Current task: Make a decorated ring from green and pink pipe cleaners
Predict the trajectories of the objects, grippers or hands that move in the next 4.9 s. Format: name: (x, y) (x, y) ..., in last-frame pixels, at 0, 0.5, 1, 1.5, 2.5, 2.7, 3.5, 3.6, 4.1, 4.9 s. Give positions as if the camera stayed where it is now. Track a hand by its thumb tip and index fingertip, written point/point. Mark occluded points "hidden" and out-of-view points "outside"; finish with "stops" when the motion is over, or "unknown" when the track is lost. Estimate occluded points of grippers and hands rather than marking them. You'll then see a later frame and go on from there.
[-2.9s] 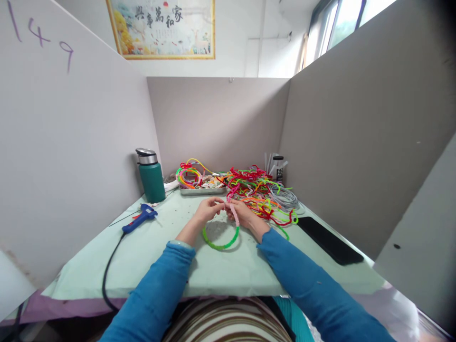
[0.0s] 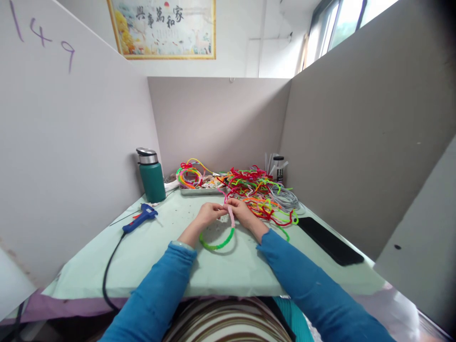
green and pink pipe cleaner ring: (217, 227) (216, 230) (217, 231) (217, 231) (218, 228) (218, 227) (217, 226) (218, 226) (220, 225) (225, 223)
left hand: (228, 211)/(227, 214) (228, 211)/(226, 216) (228, 211)/(225, 217) (228, 210)/(227, 214) (226, 206)/(226, 206) stops

